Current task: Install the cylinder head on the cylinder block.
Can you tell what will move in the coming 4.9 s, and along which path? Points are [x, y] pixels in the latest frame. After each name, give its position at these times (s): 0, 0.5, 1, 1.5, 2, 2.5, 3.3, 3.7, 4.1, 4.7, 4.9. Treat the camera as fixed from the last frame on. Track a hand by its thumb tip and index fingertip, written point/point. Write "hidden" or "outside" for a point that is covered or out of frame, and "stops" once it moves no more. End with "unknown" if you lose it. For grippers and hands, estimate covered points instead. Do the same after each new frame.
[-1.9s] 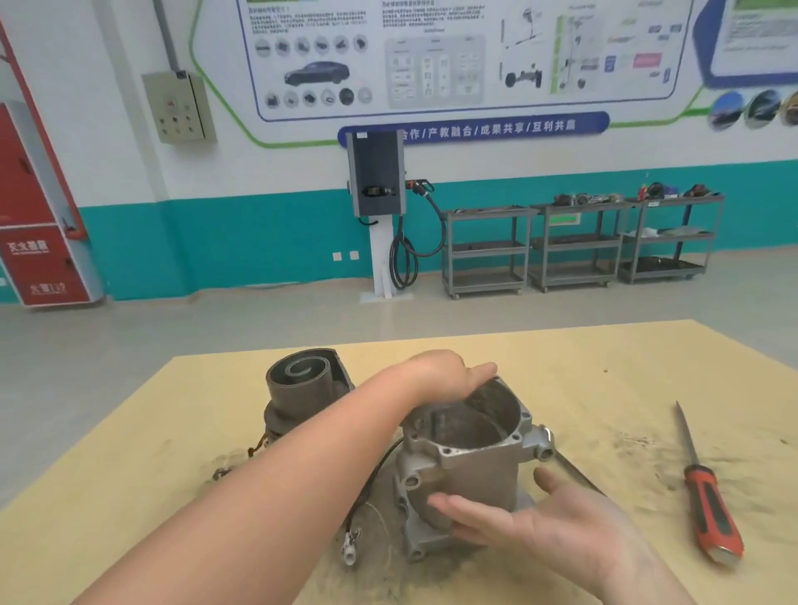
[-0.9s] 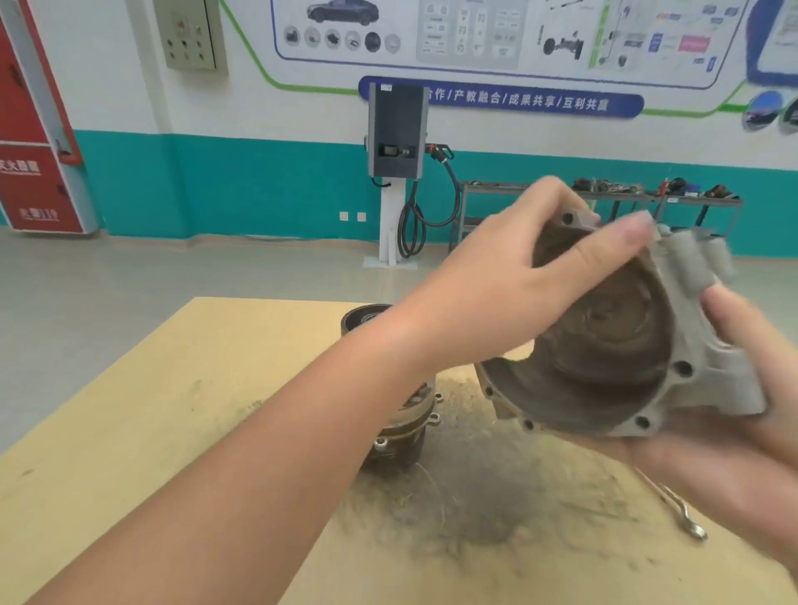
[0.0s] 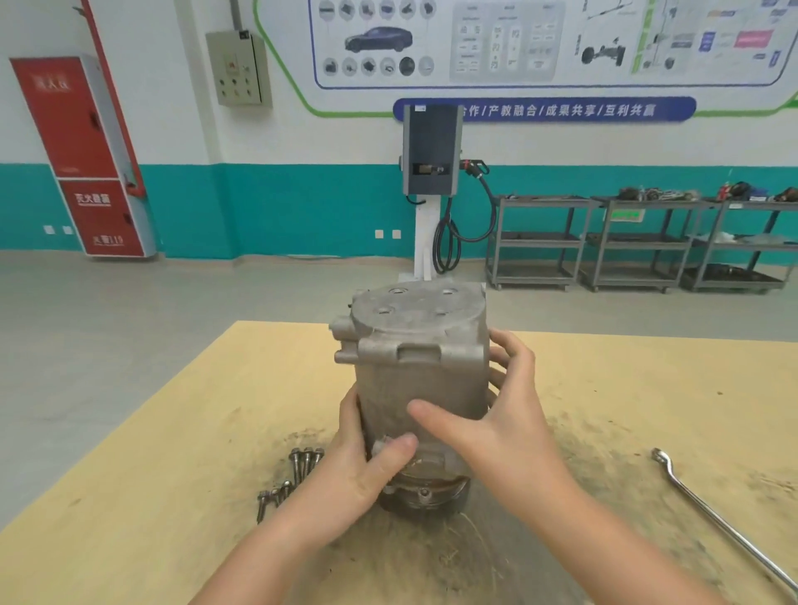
gray metal cylinder head housing: [420, 372] [527, 402] [554, 411] [554, 411] [570, 389] [562, 402] [554, 406] [554, 409] [554, 408] [554, 404] [559, 409]
cylinder block with scroll and pulley: [424, 493] [516, 518] [551, 538] [554, 532] [548, 520] [548, 527] [538, 529] [540, 532] [546, 536] [542, 536] [549, 539]
left hand: [422, 440]/[391, 378] [570, 518]/[443, 391] [557, 523]/[500, 429] [588, 544]/[490, 419] [555, 538]/[477, 395] [495, 471]/[492, 409] [513, 510]/[483, 425] [515, 507]/[498, 445] [514, 504]/[474, 498] [500, 487]/[464, 502] [504, 495]/[478, 511]
right hand: [409, 417]/[478, 322] [588, 417]/[570, 354] [658, 384]/[607, 344] [608, 374]/[628, 342] [633, 357]/[658, 316] [628, 356]/[626, 330] [622, 363]/[615, 330] [612, 371]/[604, 329] [612, 367]/[606, 334] [619, 362]/[593, 328] [619, 370]/[583, 322]

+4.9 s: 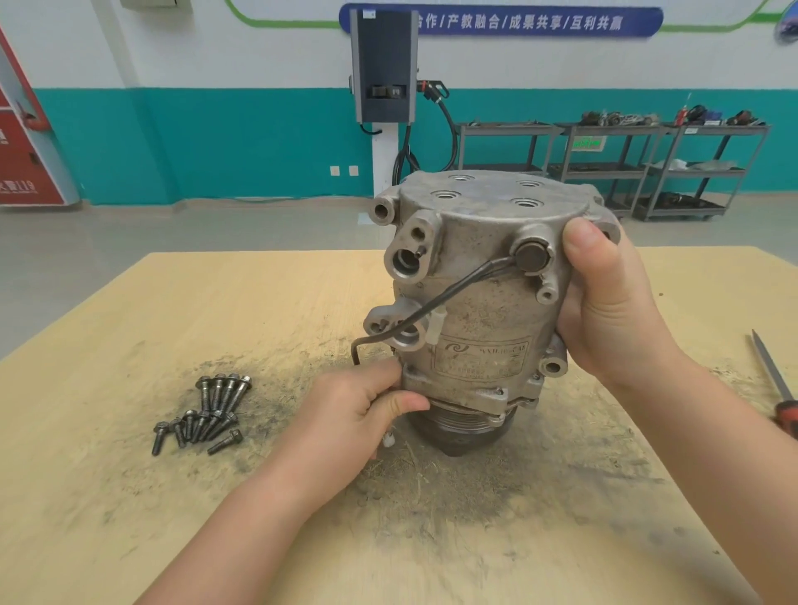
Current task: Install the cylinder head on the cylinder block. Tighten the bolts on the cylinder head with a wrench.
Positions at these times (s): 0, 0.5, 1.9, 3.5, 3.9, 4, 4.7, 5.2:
gray metal cylinder head housing: [484, 293] [486, 287] [528, 247] [512, 268] [483, 283] [505, 288] [497, 278] [494, 277]
silver offset ring wrench: hidden [649, 378] [700, 81] outside [615, 89] hidden [678, 136] [364, 170]
steel flange bolt: hidden [242, 387] [510, 152] [556, 125] [610, 87] [626, 75] [529, 196] [529, 201]
left hand: [423, 395]/[396, 415] [250, 350]/[256, 362] [513, 119]/[513, 163] [573, 254]/[408, 90] [549, 267]/[403, 48] [562, 255]/[377, 88] [492, 234]/[418, 125] unknown
right hand: [543, 217]/[518, 200] [653, 265]/[626, 222] [755, 8]/outside outside [501, 54]/[512, 137] outside [717, 93]/[734, 79] [355, 156]/[336, 166]

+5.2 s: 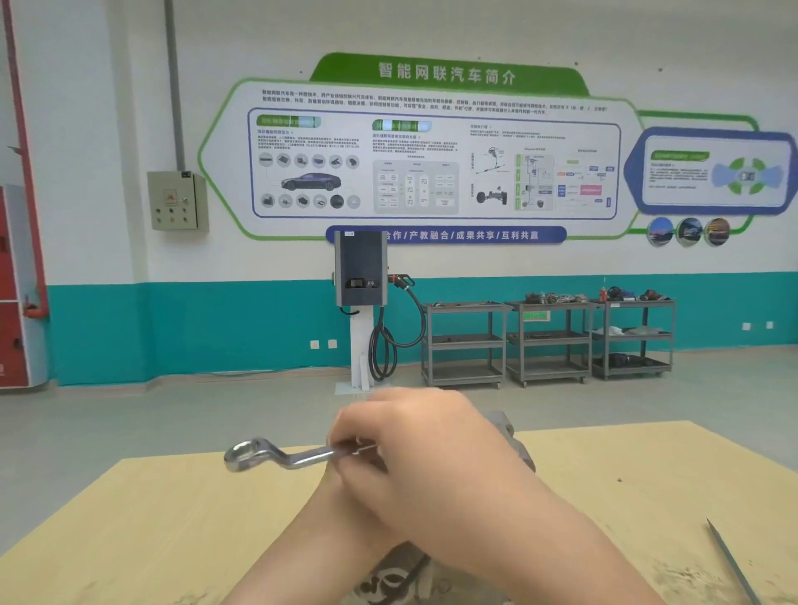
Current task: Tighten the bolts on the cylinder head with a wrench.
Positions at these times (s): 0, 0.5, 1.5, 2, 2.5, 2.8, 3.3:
gray metal cylinder head housing: [444, 519] [442, 517] [443, 505] [443, 546] [457, 524] [456, 543] [451, 591]
silver offset ring wrench: [343, 450] [501, 385] [492, 390] [575, 494] [454, 397] [517, 396] [406, 491]
right hand: [336, 443]/[323, 445] [492, 381]/[485, 385] [478, 368]/[466, 373] [517, 477]/[523, 475] [415, 365]/[422, 387] [516, 379]/[505, 373] [385, 485]/[354, 482]

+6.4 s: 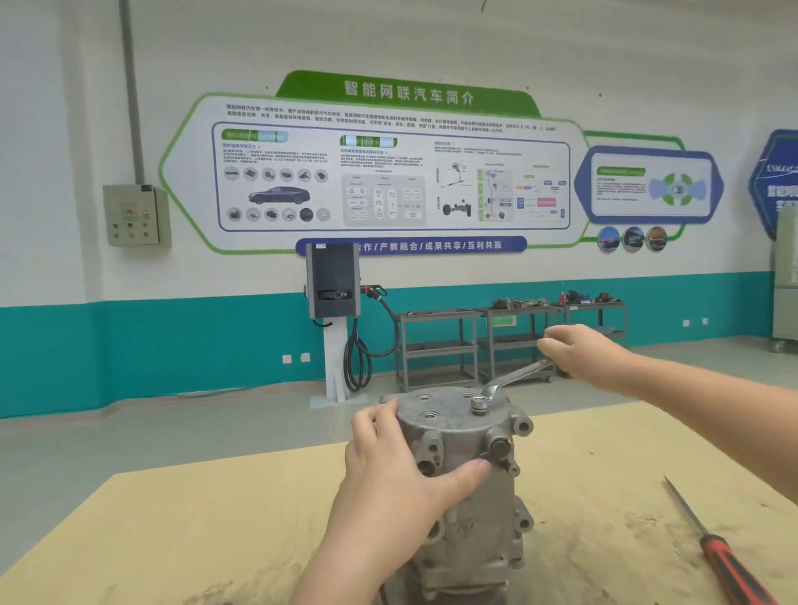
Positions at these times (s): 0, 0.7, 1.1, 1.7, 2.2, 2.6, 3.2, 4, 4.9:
cylinder block with scroll and pulley: [464, 597] outside outside outside outside outside outside outside outside
silver offset ring wrench: [530, 369] [484, 370] [459, 371] [537, 447] [455, 371] [587, 401] [385, 390] [522, 472] [299, 371]
steel flange bolt: [480, 407] [472, 406] [468, 406] [492, 416] [475, 406] [480, 410] hidden hidden [459, 414]

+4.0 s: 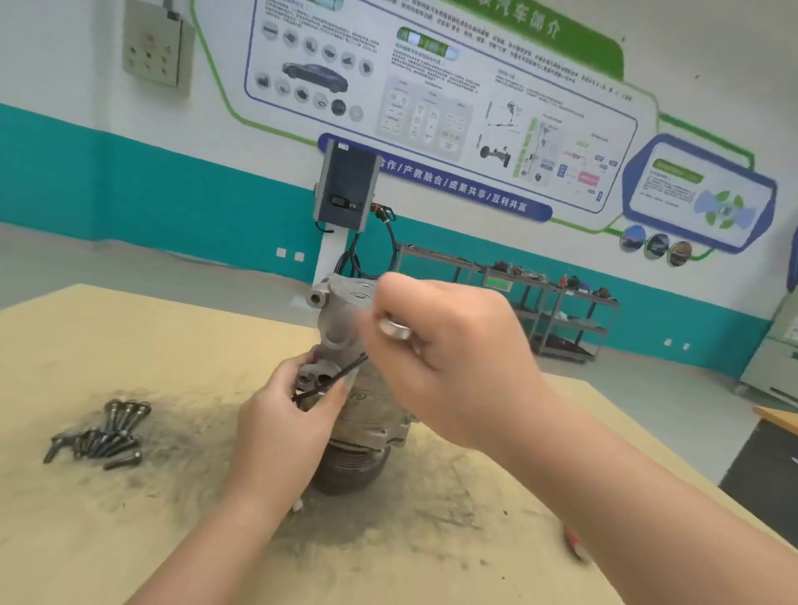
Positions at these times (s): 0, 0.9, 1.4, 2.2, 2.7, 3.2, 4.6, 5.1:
gray metal cylinder head housing: [359, 368] [365, 370] [354, 361] [370, 365] stops
cylinder block with scroll and pulley: [350, 467] [337, 465] [321, 459] [341, 461] stops
silver offset ring wrench: [399, 331] [244, 206] [474, 359] [463, 402] [463, 405] [464, 401] [498, 268] [498, 271]
steel flange bolt: hidden [391, 306] [409, 293] [409, 293] [409, 293] hidden hidden hidden
steel flange bolt: hidden hidden hidden [116, 413] [360, 269] [411, 295] stops
left hand: [343, 379]/[331, 361] [312, 359]/[303, 333] [200, 361]/[227, 349] [110, 399]/[123, 404] [357, 246]/[360, 240] [425, 277]/[427, 280] [364, 397]/[321, 337] [365, 393]/[320, 333]
right hand: [366, 310]/[401, 331] [220, 200]/[263, 213] [437, 323]/[421, 327] [437, 371]/[426, 337] [430, 372]/[423, 343] [428, 370]/[425, 338] [612, 218]/[554, 253] [615, 223]/[557, 264]

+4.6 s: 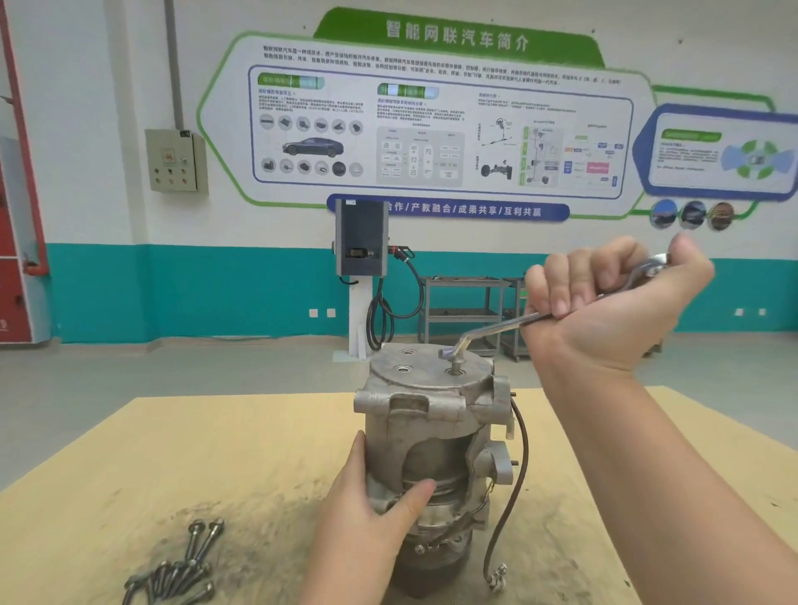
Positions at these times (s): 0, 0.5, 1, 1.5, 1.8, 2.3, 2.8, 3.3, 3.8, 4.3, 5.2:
gray metal cylinder head housing: [428, 443] [431, 439] [430, 439] [429, 440] [431, 438] [399, 441] [430, 439] stops
silver offset ring wrench: [549, 313] [551, 318] [552, 327] [543, 321] [536, 328] [496, 330] [466, 332] [544, 400] [457, 333] [541, 387] [552, 352]
left hand: [432, 480]/[371, 417] [432, 476]/[370, 412] [432, 477]/[372, 413] [435, 482]/[378, 420] [432, 480]/[376, 419] [426, 480]/[377, 424] [422, 470]/[348, 416] [428, 473]/[357, 419] [423, 469]/[351, 415] [429, 475]/[363, 421] [423, 471]/[351, 420]
right hand: [669, 232]/[612, 287] [676, 239]/[619, 299] [642, 275]/[619, 316] [624, 265]/[608, 304] [608, 277]/[599, 313] [355, 400]/[388, 437] [455, 319]/[453, 316] [479, 379]/[416, 381] [441, 313]/[430, 321] [510, 375]/[478, 366] [562, 339]/[558, 324]

